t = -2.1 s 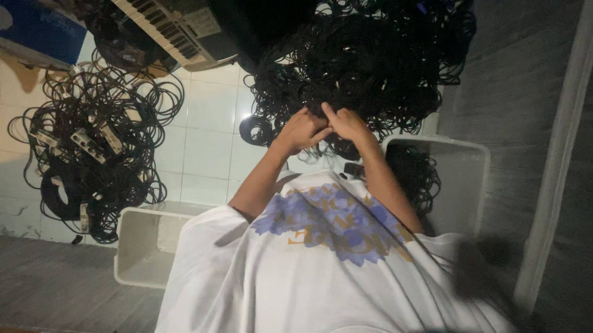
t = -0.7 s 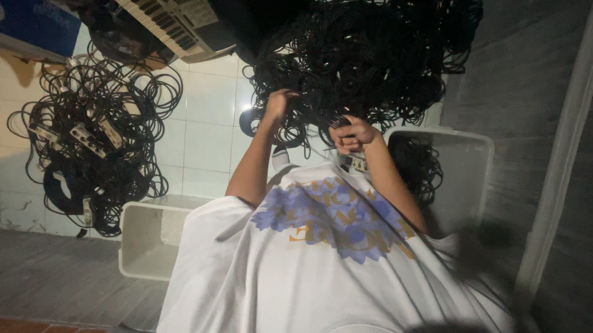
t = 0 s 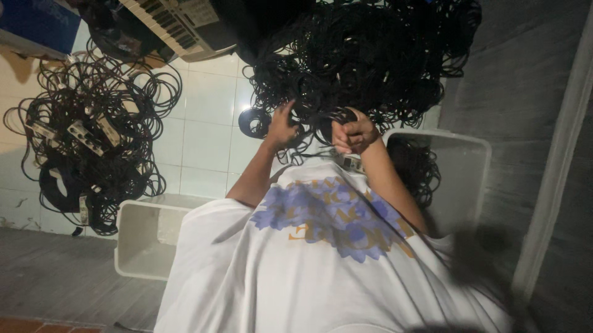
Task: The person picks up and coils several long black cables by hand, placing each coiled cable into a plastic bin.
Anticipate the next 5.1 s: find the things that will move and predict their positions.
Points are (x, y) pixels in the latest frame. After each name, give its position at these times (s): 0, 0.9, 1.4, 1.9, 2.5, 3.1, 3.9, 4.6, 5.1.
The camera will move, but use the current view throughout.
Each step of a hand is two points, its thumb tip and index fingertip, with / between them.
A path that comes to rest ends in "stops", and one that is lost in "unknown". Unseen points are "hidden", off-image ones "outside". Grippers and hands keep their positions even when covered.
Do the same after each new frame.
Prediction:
long black cable: (337, 122) (339, 117) (347, 109) (365, 99) (397, 83) (407, 162) (415, 84) (343, 122) (352, 124)
left hand: (295, 126)/(294, 103) (318, 131)/(314, 119) (312, 122)/(312, 121) (283, 153)/(279, 143) (358, 133)/(352, 129) (423, 148)/(414, 138) (379, 143)/(370, 146) (338, 85)/(321, 86) (335, 105)/(327, 107)
right hand: (350, 128)/(348, 138) (370, 112)/(365, 123) (376, 107)/(366, 113) (394, 108)/(380, 108) (414, 70)/(402, 68) (420, 172)/(387, 166) (415, 90)/(402, 88) (369, 115)/(328, 136) (382, 119)/(339, 129)

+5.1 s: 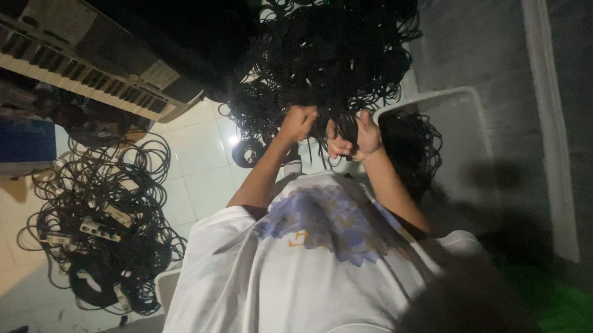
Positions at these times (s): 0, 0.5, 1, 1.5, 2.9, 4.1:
long black cable: (342, 125) (385, 117) (371, 124) (367, 142) (402, 113) (361, 130)
left hand: (318, 112)/(311, 117) (356, 135)/(352, 137) (365, 141)/(362, 132) (347, 127)/(355, 121) (332, 148)/(331, 143) (355, 147)/(347, 148)
right hand: (370, 112)/(334, 136) (415, 114)/(377, 115) (358, 115)/(382, 123) (359, 144)/(363, 153) (434, 130)/(439, 143) (350, 122)/(367, 128)

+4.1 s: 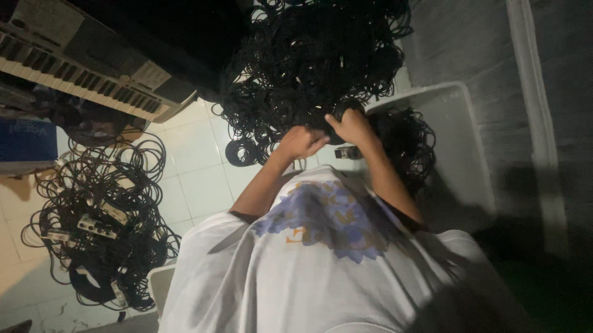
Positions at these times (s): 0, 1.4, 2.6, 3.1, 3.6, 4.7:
long black cable: (337, 125) (346, 138) (348, 130) (351, 122) (343, 120) (342, 115)
left hand: (328, 141)/(322, 142) (303, 96)/(306, 105) (312, 91)/(302, 99) (313, 85)/(301, 93) (324, 111)/(330, 102) (345, 130)/(334, 97)
right hand: (327, 117)/(346, 123) (349, 148)/(349, 155) (345, 144)/(347, 149) (352, 127)/(347, 139) (343, 115)/(337, 127) (351, 98)/(342, 105)

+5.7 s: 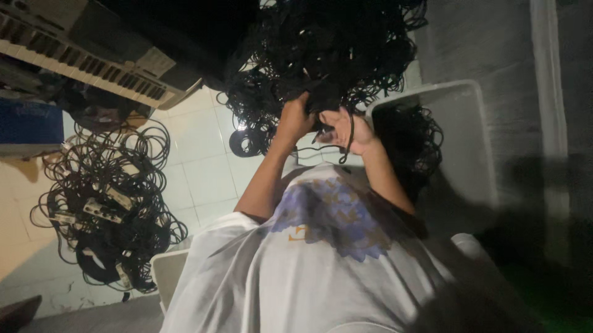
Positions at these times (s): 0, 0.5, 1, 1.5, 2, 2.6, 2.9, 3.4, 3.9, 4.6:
long black cable: (323, 100) (315, 112) (329, 123) (335, 128) (322, 119) (341, 112) (337, 85) (321, 120) (326, 107) (339, 94)
left hand: (312, 111)/(308, 95) (309, 110)/(309, 103) (327, 123)/(327, 105) (309, 107)/(316, 112) (312, 93)/(317, 94) (312, 100)/(327, 106) (327, 112)/(334, 115) (315, 85)/(320, 85) (308, 84)/(323, 87) (311, 113)/(318, 114)
right hand: (343, 108)/(323, 118) (350, 98)/(349, 88) (336, 126)/(331, 118) (354, 125)/(354, 124) (315, 136)/(328, 133) (359, 92)/(343, 97) (362, 88)/(350, 88) (324, 135)/(327, 136) (325, 112)/(335, 113) (345, 80)/(341, 91)

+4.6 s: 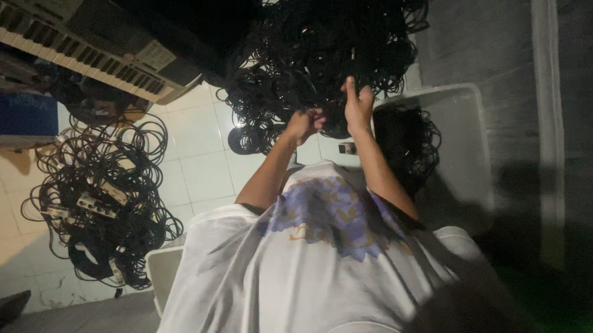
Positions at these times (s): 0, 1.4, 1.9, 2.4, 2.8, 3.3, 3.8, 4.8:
long black cable: (343, 93) (374, 65) (318, 109) (319, 113) (336, 113) (335, 104) (335, 76) (334, 121)
left hand: (313, 111)/(320, 111) (324, 115)/(321, 128) (309, 83)/(307, 88) (310, 70)/(309, 86) (312, 84)/(312, 102) (320, 79)/(322, 96) (330, 120)/(326, 130) (327, 116)/(329, 125)
right hand: (349, 78)/(345, 88) (371, 72)/(364, 75) (322, 123)/(323, 124) (324, 117)/(333, 125) (330, 116)/(342, 117) (336, 106)/(346, 107) (355, 85)/(342, 85) (334, 117)/(335, 115)

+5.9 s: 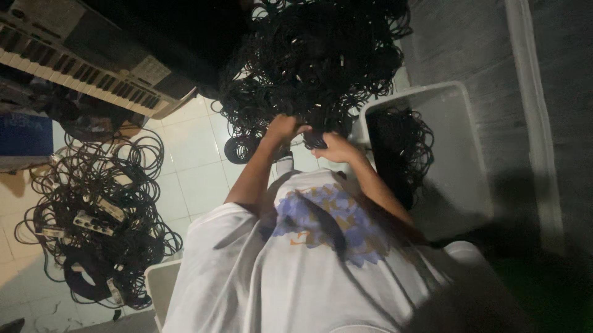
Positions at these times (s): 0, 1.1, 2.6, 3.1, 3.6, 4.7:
long black cable: (316, 136) (326, 115) (333, 72) (347, 74) (340, 75) (349, 104)
left hand: (309, 130)/(303, 129) (322, 116)/(318, 110) (329, 120)/(323, 119) (303, 122)/(308, 120) (300, 118)/(297, 127) (333, 117)/(330, 129)
right hand: (314, 155)/(322, 149) (333, 95)/(332, 96) (346, 81)/(343, 80) (358, 77)/(354, 82) (356, 80)/(351, 83) (350, 92)/(349, 96)

